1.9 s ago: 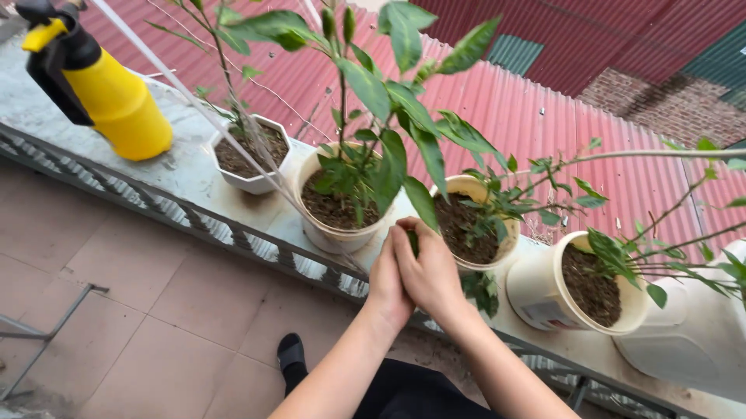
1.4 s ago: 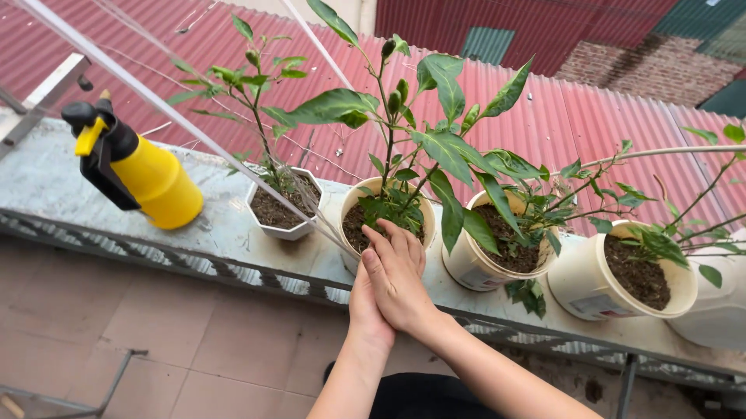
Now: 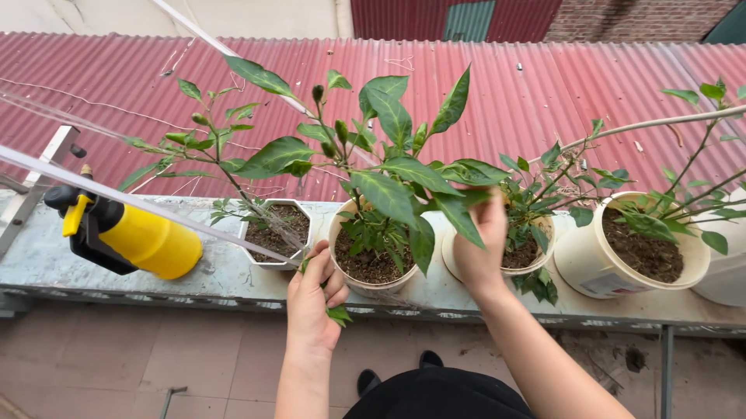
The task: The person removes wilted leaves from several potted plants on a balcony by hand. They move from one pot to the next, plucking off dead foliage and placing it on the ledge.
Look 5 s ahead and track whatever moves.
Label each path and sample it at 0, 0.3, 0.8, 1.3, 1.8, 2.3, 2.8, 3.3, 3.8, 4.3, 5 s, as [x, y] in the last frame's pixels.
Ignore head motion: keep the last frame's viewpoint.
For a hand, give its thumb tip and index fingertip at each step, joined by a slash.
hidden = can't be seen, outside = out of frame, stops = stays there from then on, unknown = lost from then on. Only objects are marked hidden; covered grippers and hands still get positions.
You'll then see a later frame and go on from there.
bunch of plucked green leaves: [335, 311] [336, 341] [363, 353] [359, 331] [343, 330] [338, 334] [342, 331] [344, 333] [342, 331] [345, 330] [332, 239]
left hand: [329, 254]/[328, 245] [326, 285]/[325, 275] [348, 298]/[347, 289] [355, 274]/[355, 265] [339, 274]/[338, 266] [336, 277]/[336, 268] [341, 274]/[341, 267] [344, 275]/[343, 268] [343, 274]/[342, 268] [344, 273]/[344, 266] [364, 224]/[368, 223]
right hand: [458, 199]/[463, 177] [495, 126]/[483, 104] [459, 188]/[465, 185] [472, 202]/[467, 211] [567, 147]/[579, 114] [524, 173]/[511, 129] [505, 189]/[500, 133] [514, 224]/[487, 157] [522, 208]/[502, 148] [452, 205]/[461, 152] [396, 208]/[407, 165]

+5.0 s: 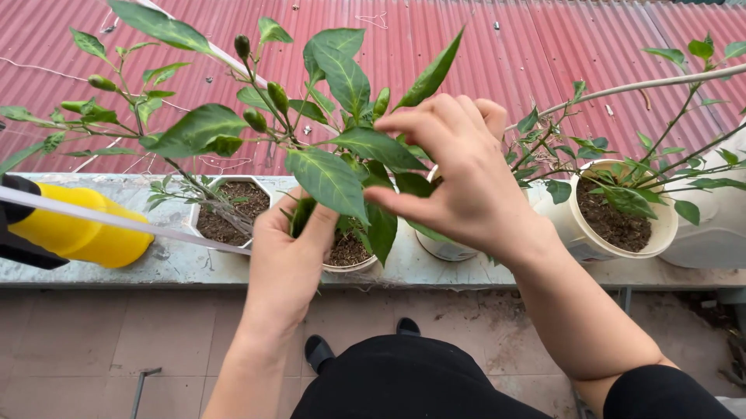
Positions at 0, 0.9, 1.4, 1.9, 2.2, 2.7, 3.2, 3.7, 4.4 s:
bunch of plucked green leaves: [302, 215] [307, 176] [249, 217] [245, 238] [249, 237] [253, 233] [264, 232] [269, 232] [276, 238]
single green pepper leaf: [460, 151] [460, 151] [460, 151] [449, 153] [452, 156] [440, 167] [440, 154] [459, 127] [417, 168]
left hand: [337, 198]/[342, 198] [342, 159]/[356, 131] [291, 196]/[304, 177] [280, 222]/[298, 198] [288, 217]/[301, 197] [287, 216]/[306, 192] [292, 218]/[316, 193] [298, 218]/[321, 191] [306, 222]/[328, 195]
right hand: [371, 180]/[382, 131] [336, 116]/[331, 101] [445, 121]/[441, 111] [422, 156]/[426, 141] [423, 154]/[427, 153] [406, 157]/[401, 152] [411, 144]/[413, 144] [424, 112]/[410, 103] [379, 176]/[402, 173]

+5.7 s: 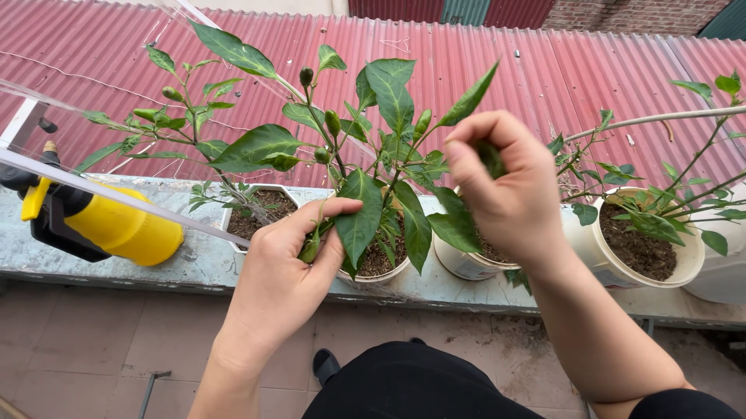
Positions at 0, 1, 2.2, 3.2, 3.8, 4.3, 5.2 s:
bunch of plucked green leaves: [311, 247] [311, 249] [311, 255] [262, 294] [171, 327] [120, 270] [19, 148]
single green pepper leaf: [488, 158] [489, 183] [468, 191] [439, 227] hidden hidden hidden
translucent plastic string: [140, 204] [140, 204] [140, 204] [140, 204] [140, 204] [140, 204] [71, 193]
left hand: [336, 236]/[360, 210] [336, 239]/[359, 216] [339, 243]/[360, 221] [254, 216]/[274, 195] [163, 260]/[181, 244] [120, 201]/[134, 172] [59, 122]/[90, 111]
right hand: [451, 147]/[454, 150] [478, 146]/[474, 145] [431, 183]/[434, 187] [397, 231]/[391, 229] [313, 238]/[307, 249] [279, 207]/[272, 192] [252, 177]/[247, 183]

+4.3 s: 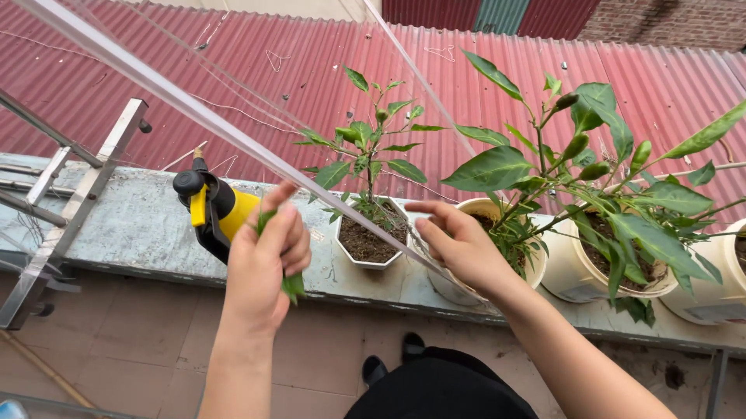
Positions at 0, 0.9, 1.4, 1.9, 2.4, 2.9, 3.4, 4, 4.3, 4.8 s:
bunch of plucked green leaves: [289, 279] [276, 157] [235, 288] [301, 271] [352, 242] [397, 238] [363, 256] [342, 253] [333, 252] [310, 252]
single green pepper leaf: hidden hidden hidden hidden [423, 266] [444, 288] [455, 276] [385, 245] [390, 248] [398, 254]
translucent plastic string: [233, 137] [284, 210] [246, 269] [241, 253] [296, 176] [277, 219] [265, 233] [255, 235] [248, 242] [252, 242]
left hand: [292, 209]/[303, 181] [313, 133]/[330, 123] [260, 249]/[287, 288] [330, 270]/[356, 253] [374, 248]/[386, 238] [422, 229]/[439, 242] [389, 248]/[397, 274] [346, 264]/[345, 278] [353, 256]/[348, 270] [337, 226]/[338, 222]
right hand: [422, 223]/[409, 207] [429, 194]/[416, 199] [358, 290]/[357, 307] [343, 293]/[339, 320] [395, 255]/[395, 255] [460, 252]/[418, 279] [451, 247]/[434, 254] [379, 214]/[366, 235] [364, 210]/[356, 212] [330, 207]/[336, 216]

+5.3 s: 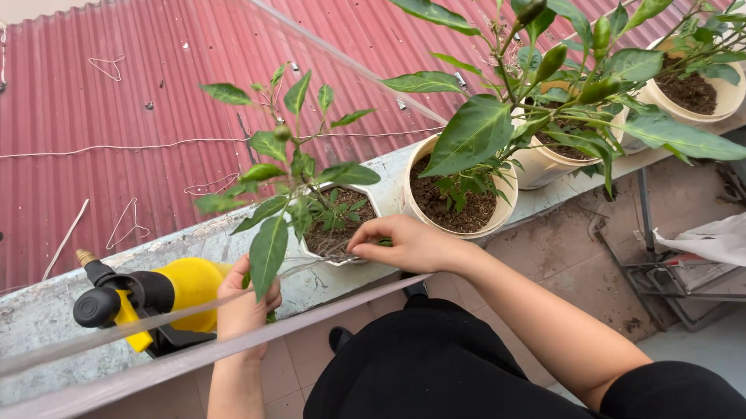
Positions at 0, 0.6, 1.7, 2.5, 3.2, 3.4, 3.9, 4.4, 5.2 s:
bunch of plucked green leaves: [259, 297] hidden hidden [325, 280] [287, 279] [296, 290] [318, 317] [339, 343] [255, 292]
translucent plastic string: [198, 310] [202, 287] [207, 287] [208, 264] [204, 277] [208, 284] [220, 353] [234, 299] [194, 300]
left hand: [271, 260]/[269, 253] [271, 182]/[273, 174] [345, 277]/[353, 269] [349, 266]/[339, 291] [314, 260]/[318, 246] [299, 249]/[318, 251] [396, 291]/[408, 298] [369, 339]/[368, 364] [271, 272]/[264, 262]
right hand: [354, 251]/[347, 253] [364, 242]/[357, 243] [362, 213]/[353, 230] [354, 172]/[353, 175] [372, 141]/[366, 143] [366, 229]/[363, 235] [394, 276]/[411, 276] [314, 229]/[292, 244] [359, 305]/[385, 293]

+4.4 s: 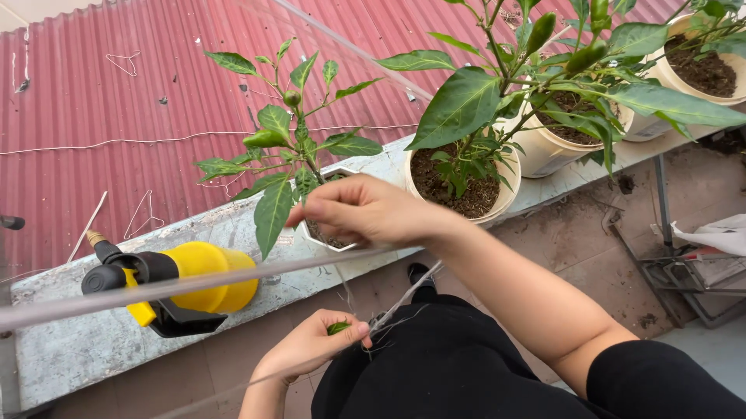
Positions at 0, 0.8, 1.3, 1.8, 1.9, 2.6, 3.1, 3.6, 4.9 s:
bunch of plucked green leaves: [338, 328] [257, 278] [275, 271] [293, 265] [306, 266] [283, 260] [245, 249] [239, 235] hidden
single green pepper leaf: hidden hidden [359, 253] [365, 262] [363, 252] [340, 166] hidden hidden [344, 178]
translucent plastic string: [233, 279] [196, 283] [209, 316] [204, 323] [203, 320] [181, 270] stops
left hand: [368, 325]/[367, 349] [272, 259]/[266, 249] [311, 292]/[314, 288] [316, 250]/[323, 242] [330, 251]/[337, 241] [302, 239]/[310, 229] [269, 241]/[264, 227] [265, 212]/[272, 200] [283, 191]/[286, 180]
right hand: [310, 210]/[289, 227] [359, 293]/[385, 281] [335, 280]/[330, 269] [359, 284]/[349, 280] [356, 263]/[349, 255] [316, 166]/[305, 165] [321, 168]/[315, 172] [322, 172]/[316, 180] [327, 177]/[344, 183]

